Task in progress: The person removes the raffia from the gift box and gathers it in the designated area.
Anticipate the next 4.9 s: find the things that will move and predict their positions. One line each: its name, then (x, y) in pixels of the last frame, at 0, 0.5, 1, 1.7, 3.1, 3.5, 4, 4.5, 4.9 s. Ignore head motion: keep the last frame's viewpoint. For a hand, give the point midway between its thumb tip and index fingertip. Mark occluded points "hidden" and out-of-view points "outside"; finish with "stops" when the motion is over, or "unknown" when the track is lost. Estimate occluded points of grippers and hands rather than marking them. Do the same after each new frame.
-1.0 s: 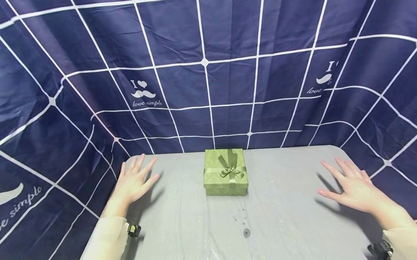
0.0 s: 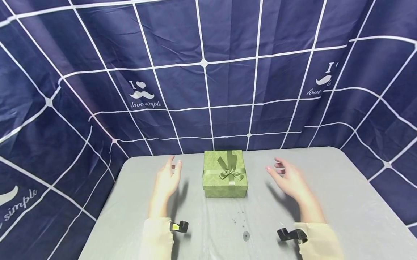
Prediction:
green gift box lid with bow: (224, 170) (224, 170) (224, 170) (225, 169) (225, 167) (225, 166) (226, 161) (225, 158) (226, 155)
left hand: (182, 159) (195, 160) (207, 163) (212, 171) (214, 169) (212, 168) (210, 161) (209, 158) (208, 156)
right hand: (279, 164) (264, 164) (253, 168) (249, 170) (250, 169) (251, 168) (255, 161) stops

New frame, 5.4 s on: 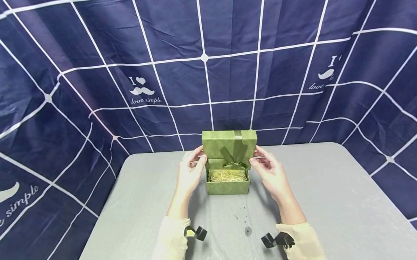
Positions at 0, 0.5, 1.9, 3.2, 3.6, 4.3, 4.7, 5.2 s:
green gift box lid with bow: (229, 149) (228, 148) (229, 153) (209, 152) (190, 157) (166, 158) (164, 169) (166, 174)
left hand: (210, 152) (209, 151) (211, 152) (192, 151) (175, 155) (154, 156) (153, 165) (154, 171)
right hand: (260, 154) (263, 152) (261, 152) (239, 150) (218, 156) (192, 157) (189, 169) (190, 174)

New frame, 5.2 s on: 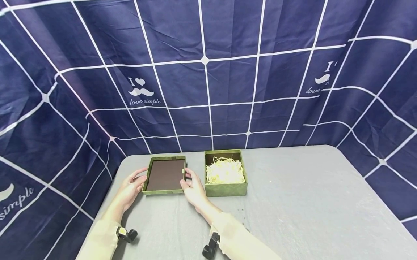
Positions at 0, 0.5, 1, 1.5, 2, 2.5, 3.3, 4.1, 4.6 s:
left hand: (151, 173) (154, 175) (154, 176) (155, 167) (174, 156) (198, 157) (214, 169) stops
right hand: (188, 176) (190, 176) (189, 176) (184, 180) (201, 171) (229, 160) (236, 163) (226, 167) (222, 170)

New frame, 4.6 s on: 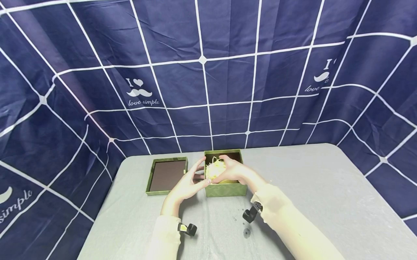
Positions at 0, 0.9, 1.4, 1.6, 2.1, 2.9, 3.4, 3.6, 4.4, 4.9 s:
bunch of pale yellow raffia: (216, 170) (214, 172) (214, 172) (216, 171) (221, 165) (226, 155) (228, 148) (231, 146) (260, 135) (269, 149)
right hand: (221, 170) (216, 174) (217, 176) (218, 171) (221, 159) (228, 145) (232, 137) (234, 135) (265, 125) (274, 138)

